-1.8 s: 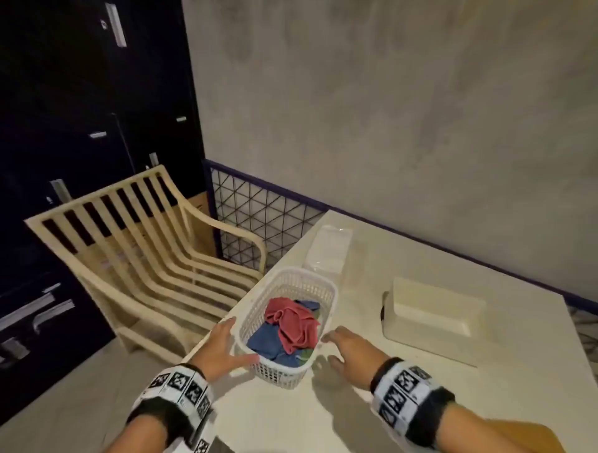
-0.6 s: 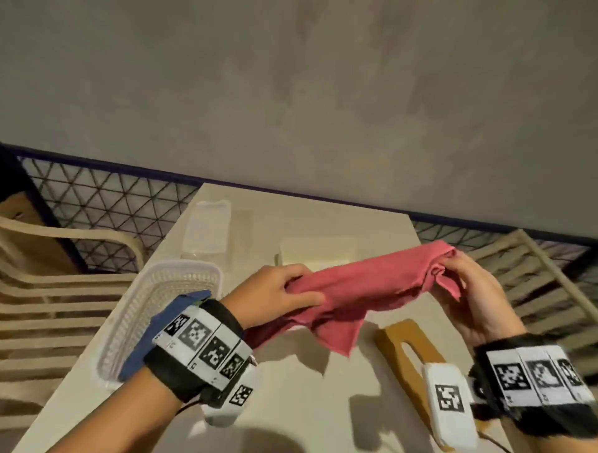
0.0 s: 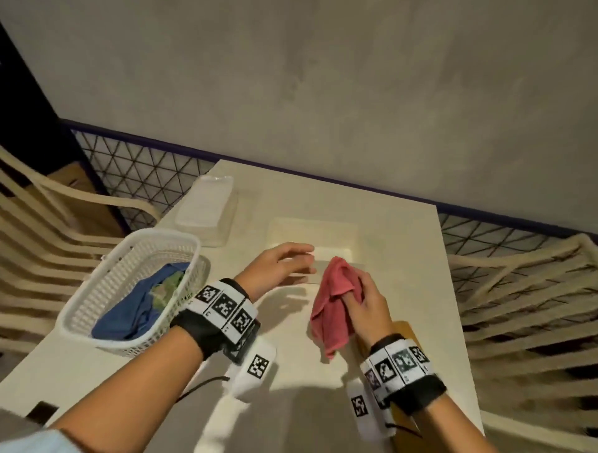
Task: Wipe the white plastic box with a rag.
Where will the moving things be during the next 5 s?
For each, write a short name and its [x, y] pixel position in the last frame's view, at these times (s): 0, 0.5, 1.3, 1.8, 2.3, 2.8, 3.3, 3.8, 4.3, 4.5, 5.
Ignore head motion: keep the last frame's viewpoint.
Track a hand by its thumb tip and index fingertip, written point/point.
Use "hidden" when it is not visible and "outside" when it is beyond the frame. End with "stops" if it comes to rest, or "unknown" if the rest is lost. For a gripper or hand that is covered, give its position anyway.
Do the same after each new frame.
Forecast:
pink-red rag: [334, 305] [376, 317] [275, 269] [259, 244] [271, 220] [247, 239] [298, 219] [256, 240] [244, 231] [263, 205] [277, 201]
white plastic box: [313, 243] [313, 243] [297, 246] [280, 225] [273, 248] [272, 226] [283, 221] [287, 215] [281, 202] [274, 234] [280, 243]
left hand: [313, 260]/[318, 251] [267, 257]/[279, 254] [261, 249]/[277, 259] [240, 213]/[262, 230] [240, 214]/[261, 224] [227, 211]/[246, 223] [238, 241]/[260, 236] [248, 229]/[267, 234] [227, 180]/[260, 203] [228, 183]/[259, 210] [242, 198]/[263, 232]
right hand: [339, 281]/[343, 263] [388, 297]/[395, 287] [273, 277]/[261, 260] [256, 247]/[248, 234] [266, 217]/[260, 210] [251, 241]/[242, 234] [292, 219]/[292, 201] [256, 240]/[247, 230] [248, 234]/[233, 215] [267, 210]/[254, 192] [289, 207]/[272, 178]

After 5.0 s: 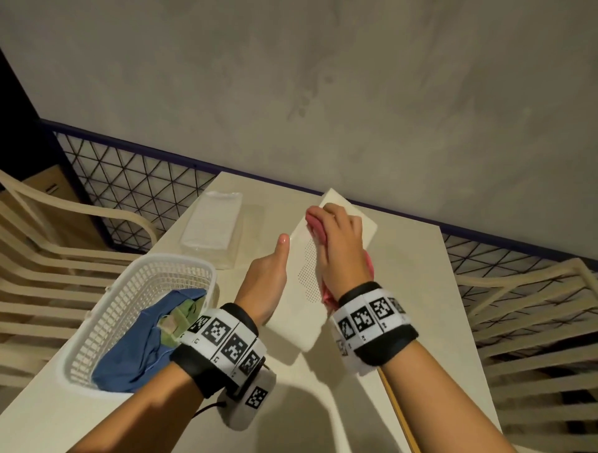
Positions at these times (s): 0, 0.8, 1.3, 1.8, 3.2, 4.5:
pink-red rag: [319, 235] [321, 284] [332, 314] [349, 299] [293, 252] [347, 285]
white plastic box: [306, 273] [306, 252] [306, 251] [306, 286] [302, 273] [306, 239]
left hand: [279, 230]/[299, 267] [270, 228]/[290, 247] [277, 227]/[296, 244] [284, 233]/[314, 246] [279, 202]/[311, 222] [276, 197]/[308, 213]
right hand: [325, 240]/[309, 208] [325, 278]/[308, 257] [334, 264]/[318, 240] [346, 254]/[351, 237] [295, 258]/[280, 227] [283, 279]/[267, 251]

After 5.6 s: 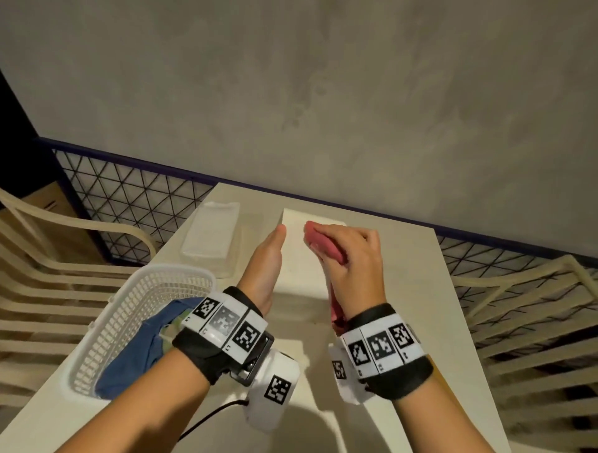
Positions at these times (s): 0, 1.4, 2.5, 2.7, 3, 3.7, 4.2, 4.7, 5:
pink-red rag: [324, 245] [362, 288] [364, 308] [319, 293] [355, 308] [371, 313] [369, 288] [375, 293] [382, 295]
white plastic box: [304, 266] [313, 247] [307, 261] [315, 258] [323, 259] [325, 268] [325, 245] [326, 242] [336, 238]
left hand: [283, 226]/[295, 229] [275, 217]/[311, 243] [279, 234]/[310, 255] [276, 229]/[310, 237] [294, 233]/[315, 231] [308, 259]/[324, 249] [288, 222]/[331, 240] [283, 210]/[328, 237] [293, 213]/[333, 239]
right hand: [314, 240]/[311, 223] [282, 280]/[271, 271] [285, 298]/[269, 289] [338, 309]/[312, 296] [360, 252]/[346, 234] [376, 271]/[376, 256] [317, 303]/[302, 286] [311, 304]/[289, 297] [299, 296]/[281, 292]

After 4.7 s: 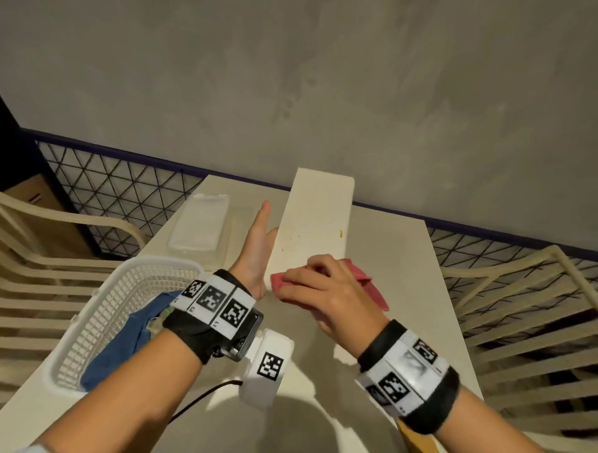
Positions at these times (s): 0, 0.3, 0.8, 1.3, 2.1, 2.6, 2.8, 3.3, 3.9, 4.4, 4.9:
pink-red rag: [362, 282] [368, 284] [314, 249] [309, 237] [322, 243] [359, 284] [294, 292] [372, 281] [368, 298] [349, 282] [355, 275]
white plastic box: [313, 232] [324, 228] [312, 233] [308, 250] [301, 247] [308, 221] [306, 224] [343, 210] [322, 268] [307, 280] [317, 247]
left hand: [270, 199]/[316, 227] [280, 202]/[321, 228] [278, 205]/[311, 228] [281, 205]/[312, 232] [275, 229]/[299, 234] [277, 222]/[302, 238] [274, 215]/[294, 230] [294, 216]/[319, 224] [303, 225]/[332, 243] [279, 211]/[320, 233] [286, 209]/[326, 232]
right hand: [298, 293]/[276, 287] [286, 286]/[268, 282] [305, 248]/[294, 236] [308, 238]/[294, 220] [315, 240]/[301, 233] [283, 291]/[268, 289] [311, 301]/[287, 298] [380, 224]/[379, 213] [346, 270]/[364, 242] [328, 287]/[339, 250] [300, 297]/[283, 278]

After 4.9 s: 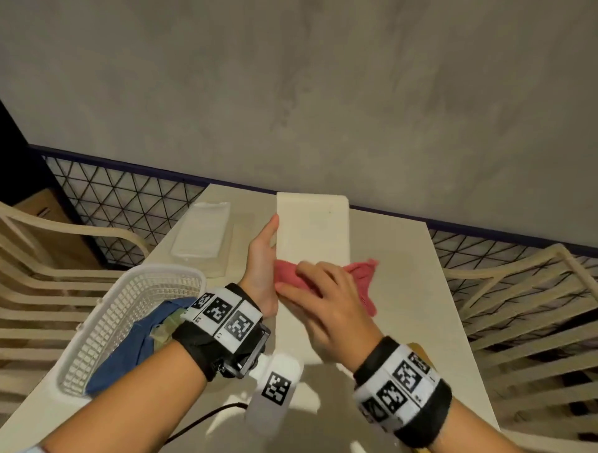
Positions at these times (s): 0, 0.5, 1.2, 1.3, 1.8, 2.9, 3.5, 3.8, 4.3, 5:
pink-red rag: [350, 277] [366, 235] [318, 219] [334, 205] [344, 268] [355, 279] [356, 268] [342, 257] [309, 256] [321, 258]
white plastic box: [312, 250] [309, 292] [307, 273] [312, 282] [317, 311] [322, 264] [311, 239] [306, 234] [286, 263] [288, 271]
left hand: [281, 214]/[321, 235] [289, 216]/[316, 233] [287, 195]/[318, 216] [297, 199]/[313, 218] [310, 225]/[331, 237] [307, 252]/[324, 241] [279, 204]/[314, 234] [266, 202]/[307, 226] [267, 213]/[280, 218] [271, 234]/[281, 250]
right hand: [296, 301]/[279, 282] [302, 228]/[291, 218] [315, 216]/[299, 208] [331, 202]/[314, 187] [329, 221]/[314, 204] [346, 276]/[340, 248] [290, 270]/[274, 267] [287, 273]/[268, 273] [285, 209]/[276, 196] [294, 211]/[286, 199]

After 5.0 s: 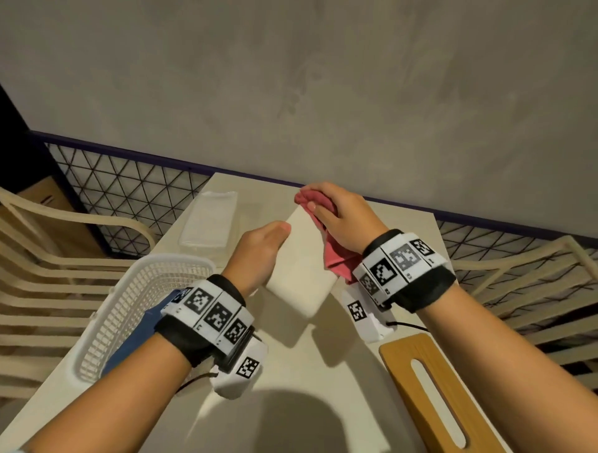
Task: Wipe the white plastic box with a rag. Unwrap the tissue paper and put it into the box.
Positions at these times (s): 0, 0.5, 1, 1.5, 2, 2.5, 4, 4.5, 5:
pink-red rag: [336, 248] [352, 265] [338, 251] [351, 253] [307, 285] [344, 340] [155, 315] [180, 327] [180, 327]
white plastic box: [304, 262] [310, 230] [301, 229] [297, 234] [274, 227] [372, 272] [333, 272] stops
plastic-wrapped tissue pack: [208, 224] [208, 224] [208, 224] [208, 224] [208, 224] [208, 224] [208, 224] [208, 224] [206, 211]
left hand: [287, 224]/[297, 240] [283, 207]/[299, 213] [279, 208]/[285, 202] [273, 195]/[282, 199] [256, 208]/[262, 206] [391, 264]/[371, 230] [148, 294]/[142, 292] [184, 214]/[177, 221] [185, 219]/[181, 220]
right hand: [310, 201]/[301, 188] [302, 274]/[274, 254] [296, 276]/[273, 264] [356, 221]/[349, 213] [322, 225]/[320, 201] [355, 277]/[352, 285] [237, 233]/[234, 235] [231, 226]/[238, 237] [219, 224]/[224, 220]

